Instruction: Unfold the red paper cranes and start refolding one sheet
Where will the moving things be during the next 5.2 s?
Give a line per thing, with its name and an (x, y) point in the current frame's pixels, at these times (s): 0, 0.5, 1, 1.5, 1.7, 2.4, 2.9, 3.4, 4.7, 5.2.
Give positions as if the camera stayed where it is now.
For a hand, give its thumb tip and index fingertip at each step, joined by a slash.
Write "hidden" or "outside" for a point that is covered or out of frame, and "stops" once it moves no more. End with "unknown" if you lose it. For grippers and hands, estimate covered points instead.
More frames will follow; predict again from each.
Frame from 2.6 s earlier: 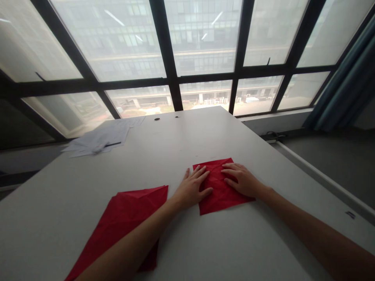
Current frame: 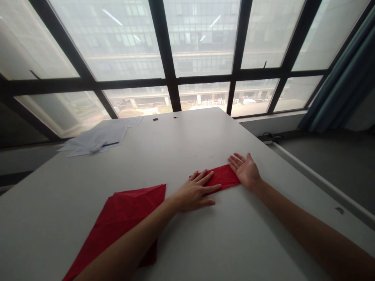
square red paper sheet: (218, 179) (218, 184) (214, 180) (212, 183) (214, 179) (218, 177) (211, 168) (209, 168) (217, 178) (217, 189)
left hand: (216, 203)/(220, 187) (204, 166)/(216, 171) (194, 164)/(202, 164) (195, 167)/(202, 166) (192, 165)/(198, 165) (211, 188)/(213, 184) (195, 164)/(197, 167) (188, 163)/(190, 166) (199, 172)/(202, 169) (211, 192)/(222, 188)
right hand: (248, 153)/(237, 152) (238, 156)/(224, 156) (238, 155)/(225, 156) (233, 156)/(221, 159) (238, 156)/(228, 156) (247, 152)/(241, 152) (236, 154)/(232, 153) (226, 165)/(224, 164) (238, 162)/(233, 162) (228, 158)/(215, 165)

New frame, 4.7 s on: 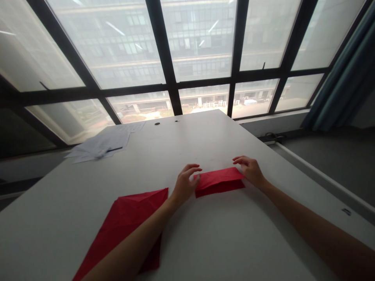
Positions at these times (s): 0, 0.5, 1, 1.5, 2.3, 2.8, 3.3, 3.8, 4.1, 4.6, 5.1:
square red paper sheet: (219, 180) (219, 191) (224, 185) (216, 192) (222, 186) (219, 182) (214, 180) (213, 171) (218, 172) (220, 178) (222, 178)
left hand: (200, 174)/(204, 172) (214, 195)/(224, 190) (214, 196)/(224, 186) (203, 170)/(214, 171) (220, 202)/(220, 194) (211, 184)/(214, 185) (196, 173)/(200, 173) (187, 167)/(191, 162) (214, 190)/(220, 179) (215, 194)/(220, 184) (216, 196)/(222, 186)
right hand: (239, 164)/(234, 164) (229, 160)/(216, 167) (245, 152)/(232, 155) (236, 160)/(225, 162) (244, 154)/(232, 156) (231, 169)/(224, 167) (224, 176)/(222, 168) (223, 197)/(215, 181) (231, 164)/(228, 162) (241, 157)/(241, 157) (232, 158)/(229, 159)

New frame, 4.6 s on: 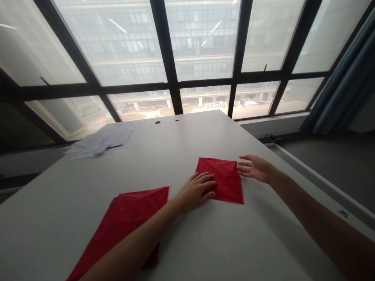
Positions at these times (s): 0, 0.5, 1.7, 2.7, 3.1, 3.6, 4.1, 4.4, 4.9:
square red paper sheet: (220, 178) (221, 178) (212, 186) (207, 177) (212, 176) (209, 193) (211, 187) (210, 183) (216, 181)
left hand: (214, 194)/(220, 183) (215, 196)/(222, 186) (190, 165)/(195, 166) (196, 171)/(201, 165) (208, 180)/(213, 171) (207, 181)/(212, 171) (211, 189)/(208, 171) (201, 176)/(192, 166) (216, 199)/(215, 178)
right hand: (241, 158)/(241, 157) (232, 158)/(229, 159) (226, 175)/(222, 171) (215, 185)/(206, 178) (212, 201)/(202, 190) (219, 187)/(210, 186) (214, 195)/(212, 177) (223, 187)/(220, 172) (225, 179)/(220, 169)

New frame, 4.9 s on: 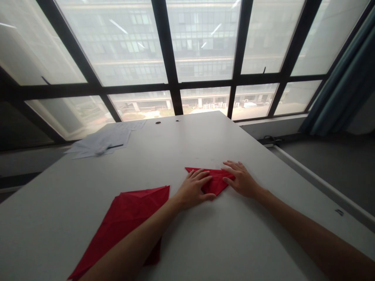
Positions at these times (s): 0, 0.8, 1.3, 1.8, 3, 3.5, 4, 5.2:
square red paper sheet: (216, 180) (220, 169) (225, 171) (224, 176) (219, 185) (218, 185) (219, 185) (220, 200)
left hand: (216, 198)/(215, 177) (212, 184)/(216, 179) (205, 178)/(204, 177) (201, 178)/(202, 177) (191, 176)/(200, 172) (193, 178)/(201, 172) (194, 178)/(201, 172) (214, 196)/(221, 182)
right hand: (225, 179)/(220, 169) (236, 158)/(238, 168) (244, 160)/(244, 160) (239, 164)/(240, 164) (243, 171)/(232, 174) (238, 177)/(237, 177) (236, 174)/(238, 177) (232, 211)/(227, 186)

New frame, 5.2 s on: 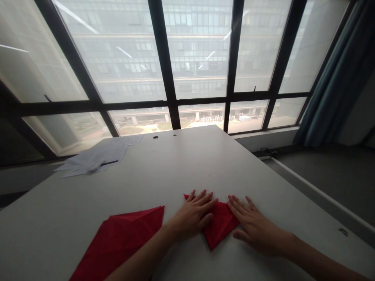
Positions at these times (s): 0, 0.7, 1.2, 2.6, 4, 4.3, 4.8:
square red paper sheet: (219, 222) (219, 216) (218, 212) (218, 210) (218, 202) stops
left hand: (212, 217)/(219, 200) (213, 218)/(217, 196) (212, 214)/(209, 192) (204, 198)/(205, 204) (206, 205)/(209, 197) (204, 201)/(207, 197) (203, 200)/(203, 202)
right hand: (233, 234)/(226, 204) (229, 215)/(231, 195) (220, 210)/(220, 192) (230, 204)/(225, 186) (231, 208)/(225, 195) (232, 200)/(229, 199) (233, 196)/(232, 198)

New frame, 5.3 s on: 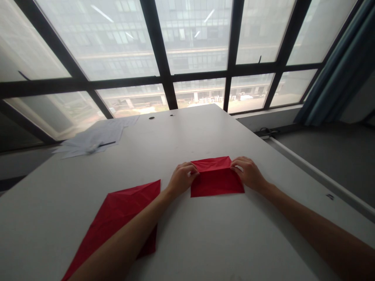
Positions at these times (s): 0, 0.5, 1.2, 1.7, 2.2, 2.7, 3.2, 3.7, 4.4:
left hand: (198, 173)/(198, 176) (200, 175)/(200, 177) (202, 174)/(206, 167) (206, 183)/(210, 171) (205, 181)/(208, 169) (203, 179)/(207, 166) (200, 174)/(201, 173) (200, 172)/(202, 173) (204, 176)/(207, 177)
right hand: (233, 167)/(231, 169) (235, 165)/(232, 168) (225, 179)/(221, 171) (223, 184)/(219, 171) (226, 182)/(220, 171) (228, 178)/(222, 166) (230, 171)/(228, 174) (230, 171)/(227, 173) (227, 176)/(225, 179)

